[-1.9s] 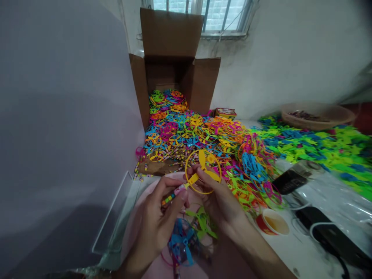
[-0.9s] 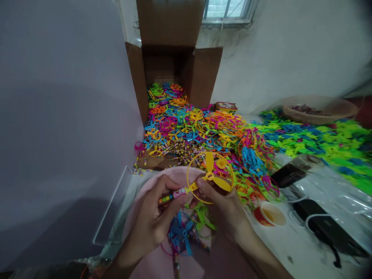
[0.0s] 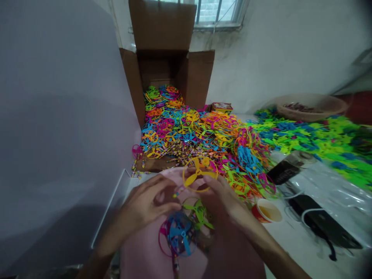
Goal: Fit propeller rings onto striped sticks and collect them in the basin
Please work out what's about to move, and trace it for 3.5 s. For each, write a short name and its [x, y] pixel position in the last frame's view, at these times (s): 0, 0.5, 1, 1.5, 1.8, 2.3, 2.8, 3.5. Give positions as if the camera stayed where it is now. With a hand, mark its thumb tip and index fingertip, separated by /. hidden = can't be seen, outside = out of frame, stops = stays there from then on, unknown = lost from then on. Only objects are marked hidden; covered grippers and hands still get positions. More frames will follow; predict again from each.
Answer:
yellow propeller ring: [199, 173] [162, 234] stops
striped stick: [179, 191] [154, 209] [154, 209] hidden hidden hidden hidden hidden
orange propeller ring: hidden hidden [210, 157] [194, 170] [191, 175] [191, 173] [200, 190] [196, 174]
striped stick: hidden hidden hidden hidden [157, 202] [166, 195] [178, 202] [172, 201]
left hand: [176, 200]/[173, 186] [138, 198]/[143, 183] [146, 193]/[148, 191] [167, 190]/[173, 187] [172, 196]/[173, 196] [166, 198]/[159, 205] [182, 202]/[186, 194] [174, 203]/[176, 195]
right hand: [198, 175]/[196, 174] [197, 160]/[195, 165] [204, 154]/[208, 154] [196, 163]/[196, 160] [194, 168]/[192, 167] [194, 180]/[196, 172] [192, 181]/[186, 171] [190, 176]/[189, 172]

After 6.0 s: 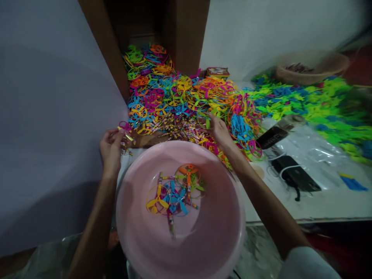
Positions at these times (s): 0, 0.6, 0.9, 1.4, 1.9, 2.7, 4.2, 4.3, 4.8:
green propeller ring: [204, 120] [187, 150] [189, 157] [188, 163] [189, 168] [191, 174] [170, 164] stops
striped stick: [127, 135] [161, 158] [152, 157] [153, 162] [152, 167] [157, 171] [156, 178] [156, 178] hidden
yellow propeller ring: hidden hidden hidden hidden hidden hidden [198, 132] [201, 129] [182, 145]
striped stick: hidden hidden hidden hidden hidden hidden [135, 144] [131, 140] [153, 143]
left hand: [124, 130]/[121, 132] [167, 156]/[167, 154] [158, 152]/[161, 153] [162, 161]/[166, 160] [160, 166]/[165, 166] [166, 173]/[163, 176] [138, 144]/[138, 142] [136, 138]/[135, 139] [160, 142]/[159, 141]
right hand: [209, 111]/[199, 116] [182, 146]/[184, 146] [179, 152]/[183, 155] [175, 157]/[175, 154] [173, 165]/[176, 160] [173, 172]/[175, 173] [203, 129]/[201, 128] [203, 123]/[202, 119] [183, 143]/[180, 140]

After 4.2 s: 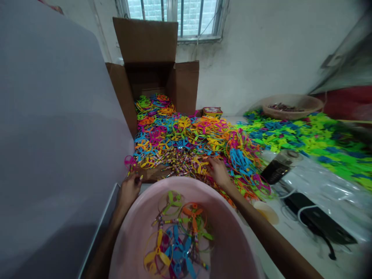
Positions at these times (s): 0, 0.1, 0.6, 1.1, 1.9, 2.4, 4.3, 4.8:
yellow propeller ring: [201, 165] [203, 162] [182, 180] [184, 198] [195, 218] [198, 232] [167, 225] [167, 225]
striped stick: [138, 178] [135, 175] [157, 182] [149, 197] [153, 204] [158, 218] hidden hidden
magenta propeller ring: hidden hidden hidden hidden hidden hidden [198, 162] [205, 152]
left hand: [141, 178]/[141, 177] [140, 173]/[138, 173] [163, 182]/[162, 180] [159, 191]/[161, 188] [166, 201]/[162, 206] [168, 222]/[168, 223] unknown
right hand: [205, 164]/[202, 162] [204, 158]/[203, 154] [184, 184]/[182, 179] [178, 195]/[176, 193] [176, 212]/[176, 214] [177, 227]/[179, 232] [197, 167]/[194, 162] [204, 145]/[200, 143]

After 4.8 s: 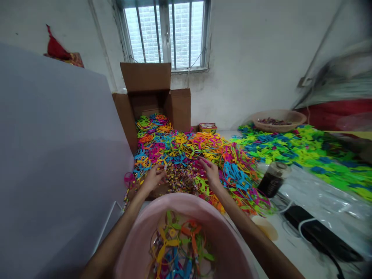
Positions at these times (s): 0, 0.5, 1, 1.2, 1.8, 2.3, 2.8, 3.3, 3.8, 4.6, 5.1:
magenta propeller ring: [201, 167] [184, 197] [189, 198] [191, 197] [192, 199] [193, 200] [194, 200] [194, 203] [194, 203] [202, 205] [200, 218]
striped stick: [161, 168] [161, 195] [153, 205] [162, 216] [165, 217] [162, 218] [164, 217] [162, 220] [164, 220] [171, 217] [165, 224]
left hand: [168, 171]/[167, 170] [165, 199]/[168, 199] [159, 208]/[162, 198] [162, 219]/[168, 210] [161, 216]/[166, 230] [161, 219]/[168, 223] [163, 223]/[169, 215] [163, 217]/[167, 226] [166, 217]/[168, 223] [169, 222]/[173, 212] [165, 228]/[170, 223]
right hand: [200, 160]/[196, 158] [179, 192]/[179, 187] [176, 204]/[176, 198] [177, 201]/[178, 196] [175, 204]/[175, 203] [176, 207]/[177, 207] [175, 205]/[175, 207] [174, 211]/[177, 210] [174, 208]/[176, 207] [190, 195]/[187, 199] [177, 216]/[180, 221]

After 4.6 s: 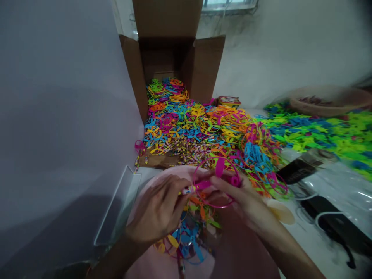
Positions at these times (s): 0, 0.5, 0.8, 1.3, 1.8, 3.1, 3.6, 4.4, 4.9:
magenta propeller ring: [217, 181] [213, 192] [216, 194] [214, 191] [207, 203] stops
striped stick: [188, 190] [180, 196] [185, 198] [180, 194] hidden hidden hidden hidden hidden
green propeller ring: hidden hidden hidden hidden [213, 160] [212, 143] [207, 151] [208, 157] [209, 160]
striped stick: hidden hidden hidden hidden hidden [187, 132] [186, 137] [194, 143] [194, 144]
left hand: [186, 194]/[192, 186] [181, 199]/[187, 195] [186, 202]/[190, 201] [189, 200]/[190, 197] [152, 161]/[148, 154] [189, 125]/[187, 133] [189, 131]/[187, 137] [198, 137]/[194, 145] [201, 140]/[197, 148]
right hand: [217, 171]/[208, 174] [198, 191]/[200, 196] [200, 190]/[202, 197] [202, 188]/[200, 191] [212, 164]/[215, 157] [209, 140]/[209, 140] [213, 141]/[202, 143] [201, 152]/[200, 149] [204, 154]/[200, 151]

